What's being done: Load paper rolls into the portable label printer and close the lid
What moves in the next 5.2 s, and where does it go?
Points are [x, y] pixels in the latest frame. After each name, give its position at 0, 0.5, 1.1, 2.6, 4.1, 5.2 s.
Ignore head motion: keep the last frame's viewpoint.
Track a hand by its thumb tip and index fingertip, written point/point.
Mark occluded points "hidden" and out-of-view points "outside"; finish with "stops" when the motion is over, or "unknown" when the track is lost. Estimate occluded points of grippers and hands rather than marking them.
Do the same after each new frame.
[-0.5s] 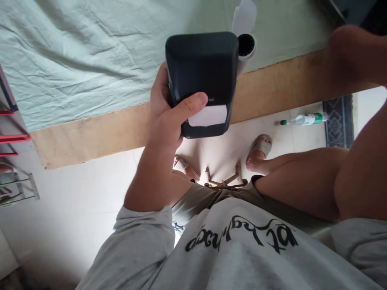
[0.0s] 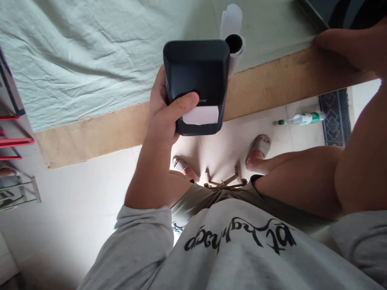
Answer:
dark portable label printer: [197, 85] [193, 82] [190, 68] [192, 74] stops
white paper roll with narrow core: [201, 114] [201, 112] [202, 99] [198, 79] [261, 25] hidden
white paper roll with wide black core: [233, 51] [233, 51] [233, 51] [233, 51] [233, 51] [234, 62]
left hand: [197, 91]/[188, 68] [195, 88]/[182, 64] [154, 65]/[165, 30] [167, 70]/[181, 66] [167, 76]/[184, 67] [167, 74]/[184, 69]

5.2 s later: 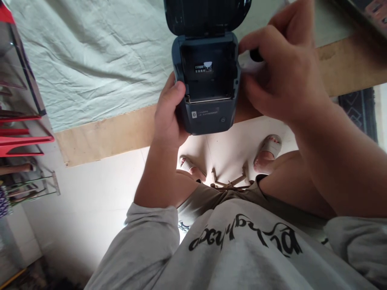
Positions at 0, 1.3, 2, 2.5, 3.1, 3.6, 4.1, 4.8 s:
dark portable label printer: [207, 77] [209, 86] [208, 80] stops
white paper roll with wide black core: [251, 61] [222, 60] [212, 93] [215, 109] [213, 111] stops
left hand: [180, 77]/[197, 70] [202, 90]/[205, 61] [206, 105]/[196, 61] [205, 107]/[193, 67] [195, 88]/[190, 59] [183, 70]/[199, 62] [171, 72]/[198, 66] [182, 82]/[192, 67]
right hand: [256, 80]/[240, 47] [230, 82]/[220, 47] [254, 59]/outside [283, 31]/[245, 34] [224, 93]/[226, 33] [223, 99]/[227, 40] [230, 91]/[225, 25] [226, 109]/[223, 21]

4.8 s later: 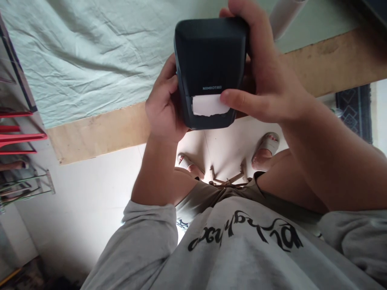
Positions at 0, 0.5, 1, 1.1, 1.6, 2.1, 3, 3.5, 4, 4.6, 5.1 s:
dark portable label printer: [210, 72] [213, 64] [216, 72] [214, 74] [210, 77] [200, 61] [200, 63] [201, 64] [204, 69] [205, 76] [205, 74]
white paper roll with narrow core: [285, 16] [285, 16] [285, 16] [285, 16] [285, 16] [285, 16] [285, 16] outside hidden hidden hidden
white paper roll with wide black core: [210, 104] [215, 89] [218, 78] [217, 80] [218, 87] [294, 1] [254, 35] stops
left hand: [180, 74]/[191, 57] [170, 57]/[192, 50] [192, 70]/[209, 55] [185, 69]/[211, 64] [184, 70]/[201, 61] [177, 66]/[182, 59] [179, 67]/[184, 58] [178, 63]/[184, 58] [182, 62]/[189, 59] stops
right hand: [227, 102]/[225, 5] [238, 81]/[243, 24] unknown

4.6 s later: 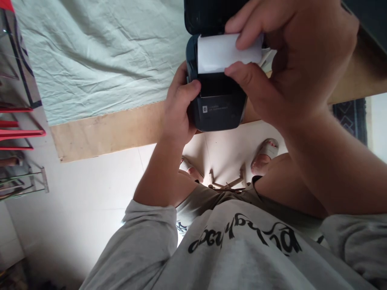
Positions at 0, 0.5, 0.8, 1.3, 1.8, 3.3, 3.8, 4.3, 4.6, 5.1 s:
white paper roll with narrow core: [230, 53] [220, 69] [223, 66] [221, 66] [221, 71] [221, 90] [223, 112] [219, 110] [221, 106] [216, 103]
left hand: [197, 71]/[204, 66] [197, 71]/[204, 66] [198, 72]/[205, 66] [194, 85]/[202, 65] [195, 81]/[203, 68] [217, 108]/[204, 64] [213, 95]/[204, 68] [211, 90]/[202, 68] [202, 82]/[199, 51] [173, 64]/[205, 67]
right hand: [236, 74]/[235, 52] [228, 85]/[231, 68] [234, 80]/[239, 61] [231, 76]/[235, 64] [228, 87]/[237, 64] unknown

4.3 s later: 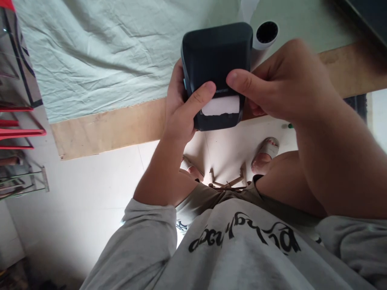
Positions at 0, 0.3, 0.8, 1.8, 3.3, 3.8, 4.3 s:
white paper roll with narrow core: [221, 105] [222, 101] [217, 99] [226, 76] [296, 14] [303, 5] [303, 5]
white paper roll with wide black core: [264, 41] [264, 41] [264, 41] [264, 41] [264, 41] [268, 56] [270, 57]
left hand: [213, 83]/[203, 62] [204, 76]/[201, 45] [174, 58]/[207, 61] [201, 64]/[215, 64] [195, 63]/[210, 60] [197, 63]/[208, 63] [198, 59]/[210, 64]

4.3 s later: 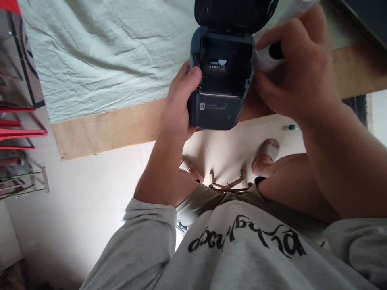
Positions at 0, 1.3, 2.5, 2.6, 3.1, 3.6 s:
white paper roll with wide black core: [270, 56] [292, 9] [225, 102] [225, 102] [220, 103] [221, 103]
left hand: [198, 59]/[210, 63] [199, 61]/[214, 62] [215, 88]/[212, 59] [216, 89]/[215, 63] [211, 70]/[211, 60] [194, 65]/[208, 65]
right hand: [269, 78]/[261, 47] [284, 56]/outside [326, 7]/outside [294, 29]/outside [233, 85]/[237, 38] [249, 77]/[242, 26]

